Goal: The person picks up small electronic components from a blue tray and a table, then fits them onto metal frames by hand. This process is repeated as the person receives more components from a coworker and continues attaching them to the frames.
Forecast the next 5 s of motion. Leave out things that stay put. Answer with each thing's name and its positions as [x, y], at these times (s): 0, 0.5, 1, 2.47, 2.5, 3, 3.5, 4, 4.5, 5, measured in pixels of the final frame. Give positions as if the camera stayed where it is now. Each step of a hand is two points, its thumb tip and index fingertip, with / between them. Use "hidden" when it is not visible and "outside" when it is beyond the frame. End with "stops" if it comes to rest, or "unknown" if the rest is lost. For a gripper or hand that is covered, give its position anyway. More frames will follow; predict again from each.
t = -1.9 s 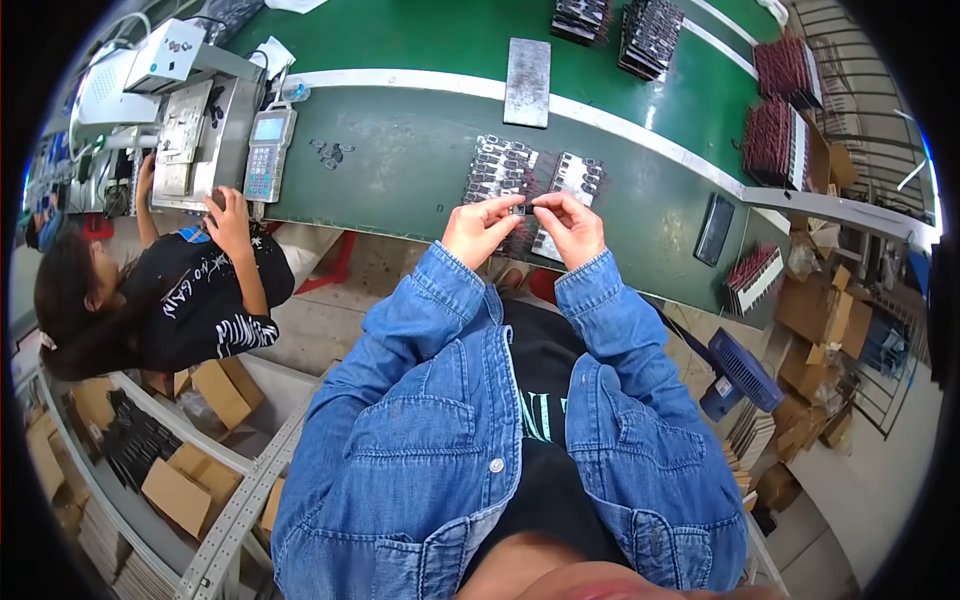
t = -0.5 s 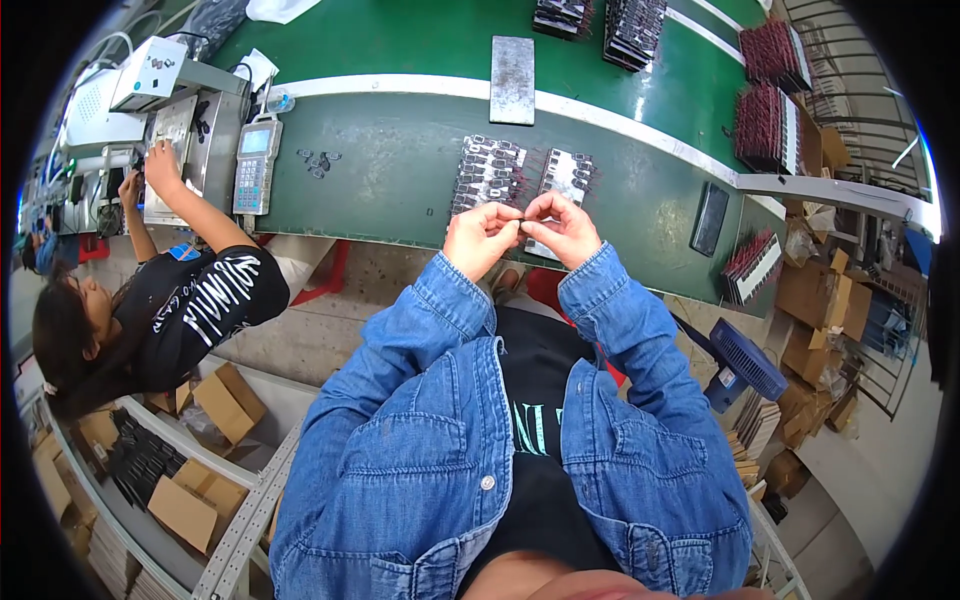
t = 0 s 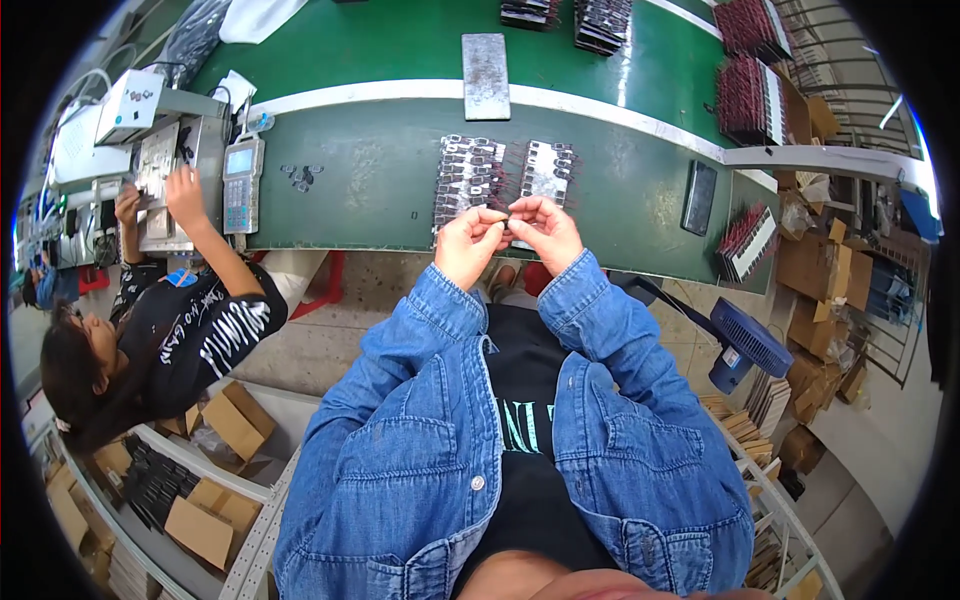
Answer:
small black component: [507, 222] [543, 211] [561, 183] hidden hidden hidden hidden hidden hidden hidden
small black component: hidden hidden hidden hidden hidden hidden [339, 173] [347, 175] [376, 175] [484, 232]
left hand: [499, 225]/[505, 219] [518, 235]/[518, 223] [514, 252]/[517, 245] [320, 173]/[311, 173] [319, 175]/[310, 175] [321, 182]/[316, 180] [328, 179]/[329, 173] [344, 186]/[338, 182] [384, 185]/[375, 179] [478, 239]/[476, 220]
right hand: [513, 223]/[514, 213] [548, 214]/[557, 209] [564, 186]/[572, 186] [576, 198]/[578, 190] [573, 198]/[576, 190] [566, 201]/[569, 195] [575, 203]/[579, 197] [557, 220]/[557, 210] [531, 220]/[528, 213] [496, 234]/[495, 229]

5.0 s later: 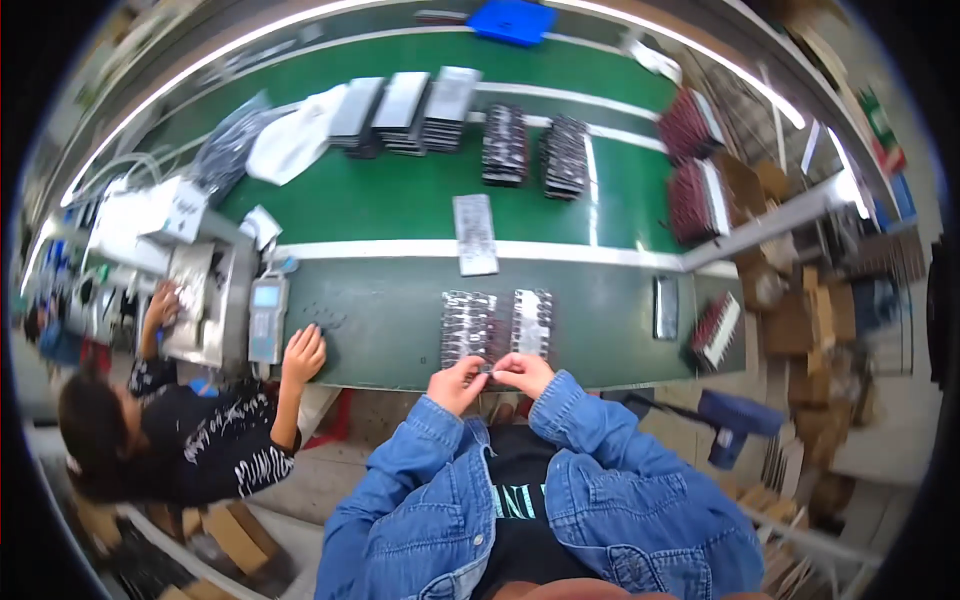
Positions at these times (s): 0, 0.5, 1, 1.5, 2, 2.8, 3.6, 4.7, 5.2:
small black component: [487, 369] [505, 373] [505, 363] [491, 355] [507, 366] [507, 365] [507, 372] [548, 330] hidden
left hand: [483, 375]/[481, 359] [501, 380]/[502, 365] [501, 371]/[498, 357] [491, 367]/[490, 352] [505, 375]/[504, 359] [504, 374]/[506, 358] [502, 375]/[504, 364] [516, 384]/[517, 375] [491, 382]/[494, 378]
right hand: [497, 369]/[497, 366] [513, 381]/[510, 378] [517, 363]/[516, 360] [502, 356]/[500, 350] [515, 363]/[513, 360] [515, 370]/[513, 361] [512, 373]/[512, 365] [553, 331]/[557, 328] [551, 341]/[555, 339]

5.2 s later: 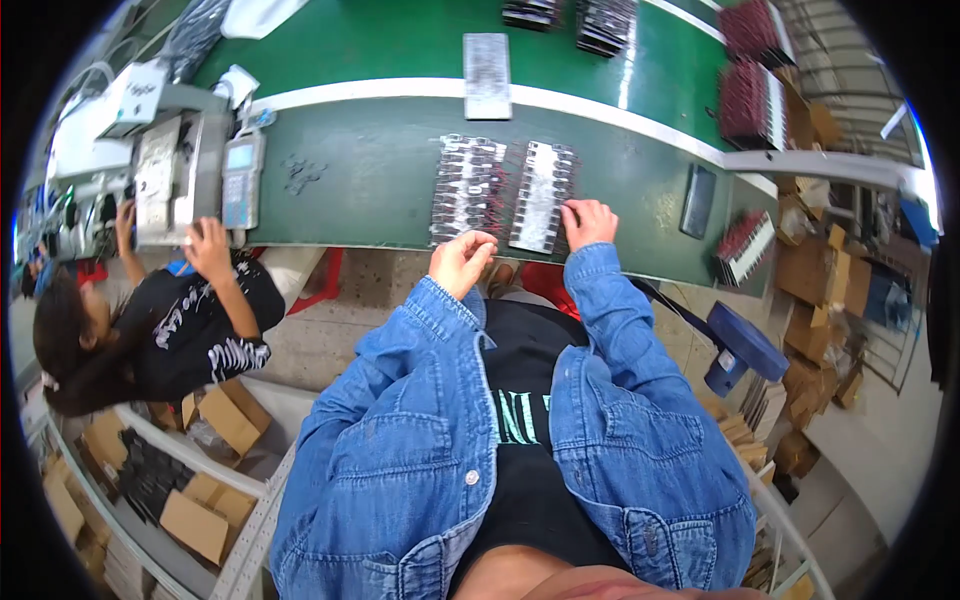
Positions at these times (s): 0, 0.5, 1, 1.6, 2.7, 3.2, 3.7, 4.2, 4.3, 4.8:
small black component: hidden hidden hidden [495, 204] [499, 217] [503, 222] [513, 235] [567, 213] [565, 205] [563, 214]
left hand: [492, 246]/[496, 242] [330, 184]/[328, 180] [334, 159]/[334, 155] [487, 207]/[493, 196] [493, 230]/[495, 207] [498, 232]/[504, 213] [505, 239]/[513, 229] [508, 236]/[511, 228] [510, 241]/[514, 235] [506, 249]/[511, 247]
right hand: [568, 209]/[572, 207] [569, 203]/[580, 207] [589, 221]/[594, 216] [535, 205]/[530, 203] [511, 221]/[512, 214] [512, 223]/[515, 217] [512, 242]/[519, 231] [570, 215]/[576, 212] [568, 209]/[574, 207] [572, 217]/[578, 213]

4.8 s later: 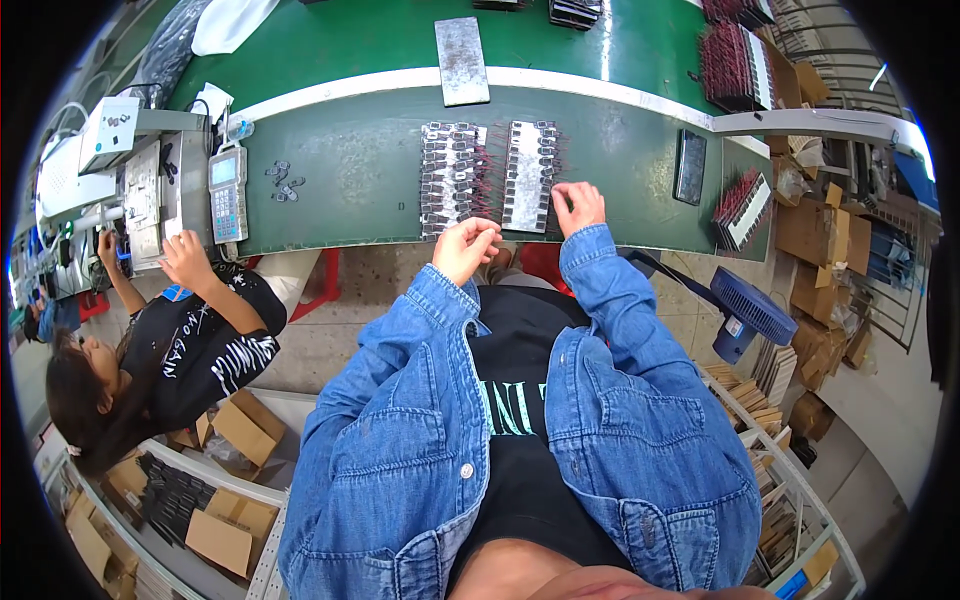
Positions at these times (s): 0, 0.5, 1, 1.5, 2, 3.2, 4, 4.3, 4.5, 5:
small black component: hidden hidden hidden [328, 192] [332, 192] [470, 186] [475, 199] [478, 201] [484, 221] [545, 191]
left hand: [491, 233]/[497, 230] [448, 225]/[453, 220] [298, 194]/[292, 198] [332, 200]/[320, 198] [335, 198]/[325, 194] [467, 199]/[464, 179] [474, 209]/[471, 180] [479, 213]/[476, 181] [487, 228]/[483, 195] [495, 244]/[494, 221]
right hand: [555, 192]/[561, 188] [546, 188]/[556, 191] [557, 187]/[569, 186] [578, 201]/[580, 196] [531, 206]/[535, 201] [482, 184]/[482, 177] [484, 198]/[481, 193] [487, 207]/[484, 198] [495, 224]/[494, 214] [550, 192]/[559, 188]

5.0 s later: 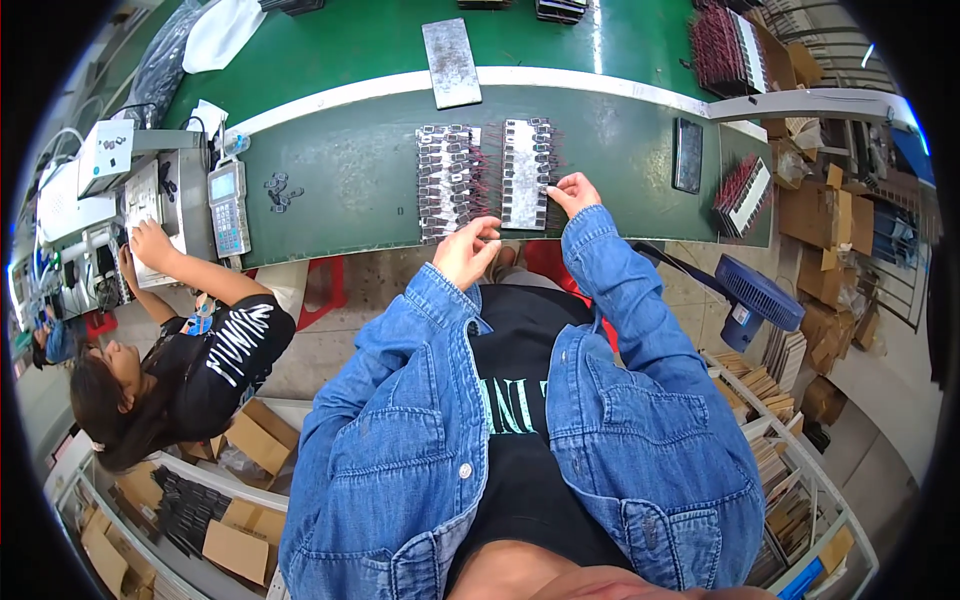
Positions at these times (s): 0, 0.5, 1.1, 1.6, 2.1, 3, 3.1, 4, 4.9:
small black component: hidden hidden hidden hidden hidden [409, 185] [416, 185] [484, 211] [493, 208]
left hand: [496, 245]/[494, 222] [497, 247]/[498, 241] [482, 242]/[483, 238] [312, 199]/[307, 192] [304, 195]/[304, 191] [396, 178]/[395, 175] [401, 180]/[401, 176] [480, 223]/[479, 204] [487, 219]/[487, 203]
right hand: [549, 189]/[558, 185] [552, 188]/[559, 185] [539, 193]/[553, 196] [547, 192]/[561, 197] [548, 194]/[557, 198] [550, 204]/[544, 199] [546, 207]/[540, 201] [498, 208]/[496, 205] [502, 208]/[504, 203]

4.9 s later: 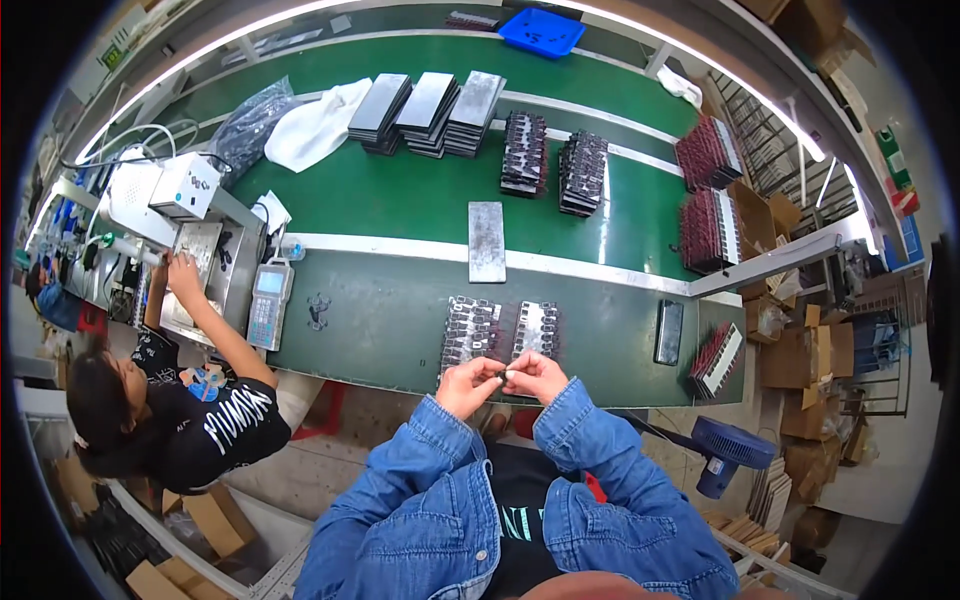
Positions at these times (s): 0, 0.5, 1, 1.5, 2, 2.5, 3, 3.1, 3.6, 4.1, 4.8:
red plastic stool: [526, 423] [526, 423] [526, 423] [526, 423] [526, 423] [526, 423] [526, 423] [526, 423] [526, 423] [572, 468] [534, 464]
small black component: [502, 375] [502, 387] [533, 408] [562, 459] [563, 502] [566, 489] [525, 454] [512, 450] [520, 439] [529, 444] [524, 411]
left hand: [497, 383]/[498, 370] [497, 388]/[500, 378] [528, 409]/[534, 400] [557, 461]/[567, 452] [557, 508]/[568, 496] [560, 494]/[572, 483] [520, 454]/[523, 450] [507, 451]/[509, 446] [511, 441]/[512, 437] [524, 448]/[523, 441] [519, 413]/[519, 407]
right hand: [510, 376]/[512, 372] [512, 384]/[512, 380] [544, 410]/[543, 407] [574, 458]/[573, 452] [569, 506]/[569, 500] [572, 495]/[578, 492] [527, 461]/[531, 456] [514, 456]/[518, 451] [523, 446]/[526, 441] [607, 484]/[618, 484] [552, 488]/[570, 481]

